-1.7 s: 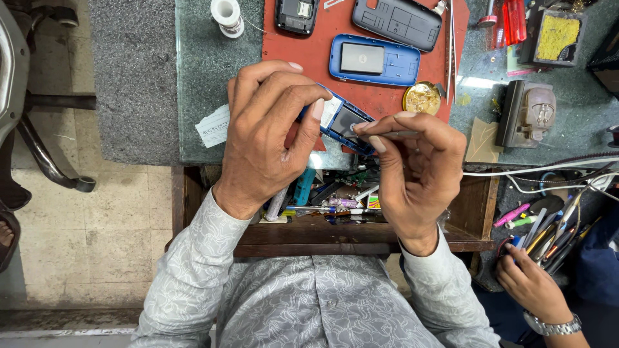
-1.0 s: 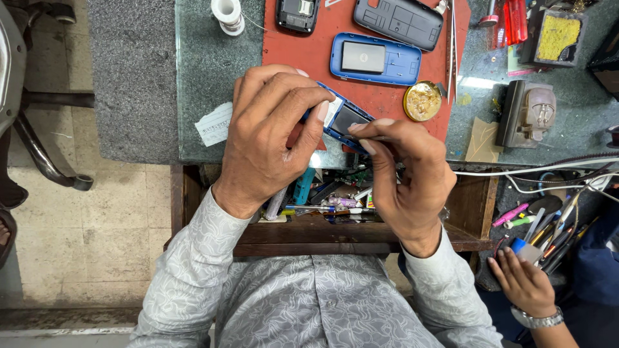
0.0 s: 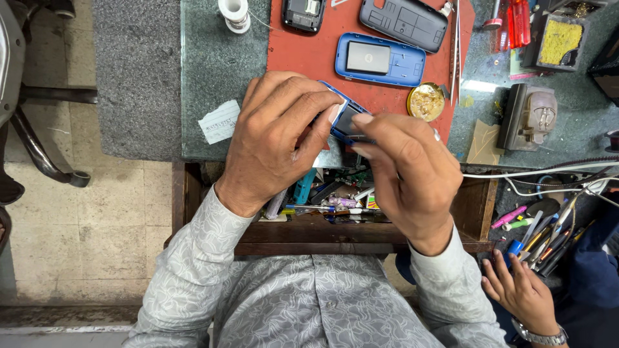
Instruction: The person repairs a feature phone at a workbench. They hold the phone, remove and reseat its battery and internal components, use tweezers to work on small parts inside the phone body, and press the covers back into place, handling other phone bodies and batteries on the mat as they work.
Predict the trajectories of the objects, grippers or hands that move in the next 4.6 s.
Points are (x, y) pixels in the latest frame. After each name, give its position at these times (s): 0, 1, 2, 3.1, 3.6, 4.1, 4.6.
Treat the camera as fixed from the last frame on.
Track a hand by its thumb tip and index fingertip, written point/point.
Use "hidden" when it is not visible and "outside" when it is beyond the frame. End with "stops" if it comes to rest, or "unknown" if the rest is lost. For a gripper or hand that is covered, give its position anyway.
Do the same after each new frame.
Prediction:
thin metal screwdriver: (366, 138) (364, 143) hidden hidden (395, 120) (388, 117) (386, 121)
right hand: (365, 139)/(369, 122) (365, 140)/(356, 132) (351, 147)/(344, 144) (357, 154)/(340, 140) (387, 123)/(428, 106) (382, 120)/(421, 106) (372, 120)/(408, 104)

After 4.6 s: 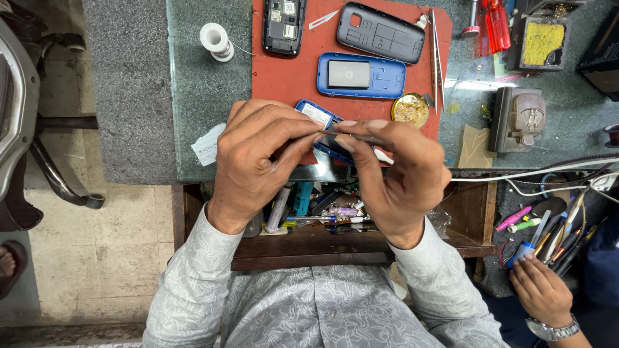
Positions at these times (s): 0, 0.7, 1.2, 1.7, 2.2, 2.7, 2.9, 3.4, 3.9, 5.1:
blue feature phone body: (330, 134) (322, 128) (320, 127) (319, 127) (320, 125) (319, 126) (320, 125) (320, 126) (320, 127) (335, 125)
thin metal screwdriver: (366, 137) (330, 86) (325, 84) (315, 89) (315, 89) (313, 90) (313, 90) (310, 92) hidden (428, 65)
left hand: (318, 137)/(314, 127) (330, 146)/(301, 64) (333, 148)/(300, 61) (329, 146)/(298, 62) (330, 145)/(295, 60) (329, 143)/(293, 58) (330, 145)/(297, 59) (329, 155)/(295, 62) (328, 156)/(286, 54) (339, 148)/(292, 59)
right hand: (354, 136)/(384, 121) (333, 86)/(339, 46) (326, 84)/(329, 41) (316, 86)/(309, 49) (319, 84)/(313, 54) (319, 86)/(312, 74) (315, 87)/(306, 73) (318, 89)/(308, 75) (314, 100)/(298, 90) (424, 67)/(430, 58)

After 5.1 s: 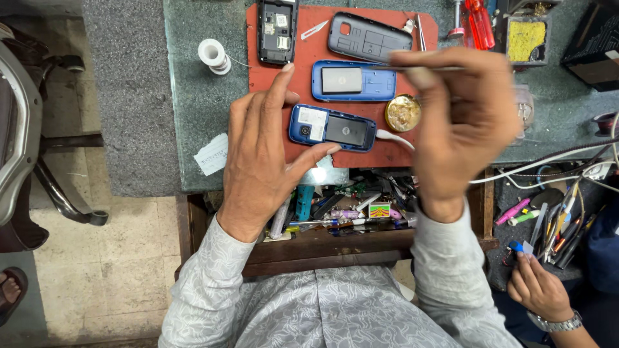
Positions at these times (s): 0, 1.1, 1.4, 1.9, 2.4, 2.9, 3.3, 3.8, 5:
thin metal screwdriver: (416, 68) (382, 104) (357, 111) (355, 118) (354, 124) (348, 118) (325, 125) (315, 130) (311, 134)
left hand: (337, 151)/(288, 69) (315, 133)/(301, 104) (307, 129)/(302, 116) (306, 130)/(299, 120) (308, 130)/(301, 121) (314, 135)/(301, 110) (322, 150)/(297, 85) stops
right hand: (412, 69)/(417, 61) (393, 100)/(404, 97) (369, 108)/(377, 105) (366, 115)/(374, 113) (360, 123)/(367, 119) (359, 114)/(368, 109) (327, 121)/(326, 99) (316, 126)/(308, 109) (310, 133)/(308, 121)

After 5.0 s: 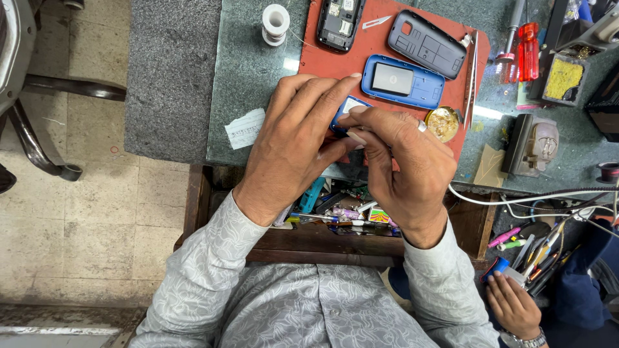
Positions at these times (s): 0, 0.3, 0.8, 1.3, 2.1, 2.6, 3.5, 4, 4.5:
left hand: (356, 145)/(352, 76) (354, 146)/(352, 75) (353, 146)/(354, 74) (352, 148)/(354, 73) (352, 149)/(353, 74) (352, 146)/(355, 72) (337, 146)/(356, 74) (345, 145)/(356, 74) (333, 143)/(356, 76)
right hand: (357, 127)/(363, 114) (356, 126)/(361, 115) (355, 127)/(360, 116) (355, 127)/(356, 115) (356, 121)/(353, 109) (358, 119)/(367, 115) (366, 143)/(343, 126) (363, 143)/(343, 129) (359, 132)/(352, 127)

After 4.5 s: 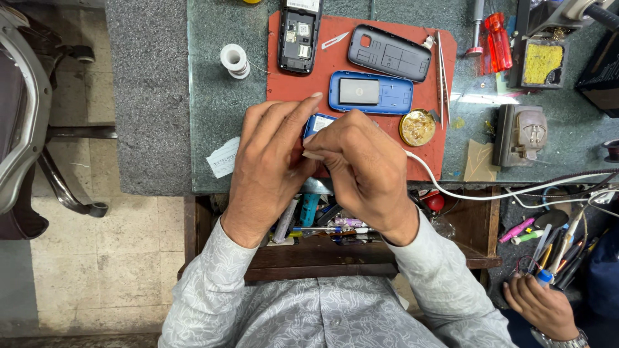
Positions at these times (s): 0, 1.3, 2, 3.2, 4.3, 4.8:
thin metal screwdriver: hidden hidden (437, 89) (400, 144) (403, 143) (437, 138)
left hand: (312, 158)/(318, 94) (313, 158)/(321, 97) (332, 164)/(325, 104) (347, 143)/(346, 132) (345, 146)/(348, 136) (362, 159)/(355, 123)
right hand: (327, 147)/(316, 145) (329, 147)/(320, 144) (436, 85)/(447, 87) (410, 145)/(425, 147) (411, 141)/(425, 140) (435, 134)/(469, 117)

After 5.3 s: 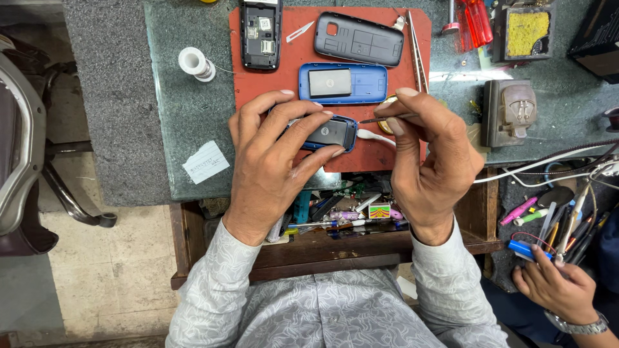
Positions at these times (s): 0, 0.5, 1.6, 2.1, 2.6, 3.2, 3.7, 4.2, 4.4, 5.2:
thin metal screwdriver: (393, 118) (388, 118) (367, 123) (364, 121) (363, 120) (365, 119) (364, 119) (425, 85) (409, 86) (394, 114)
right hand: (393, 114)/(407, 97) (389, 116)/(400, 93) (370, 123)/(368, 106) (376, 121)/(367, 111) (374, 119)/(370, 112) (379, 110)/(374, 107) (377, 112)/(375, 109) (426, 78)/(449, 77) (411, 83)/(432, 77) (394, 111)/(425, 99)

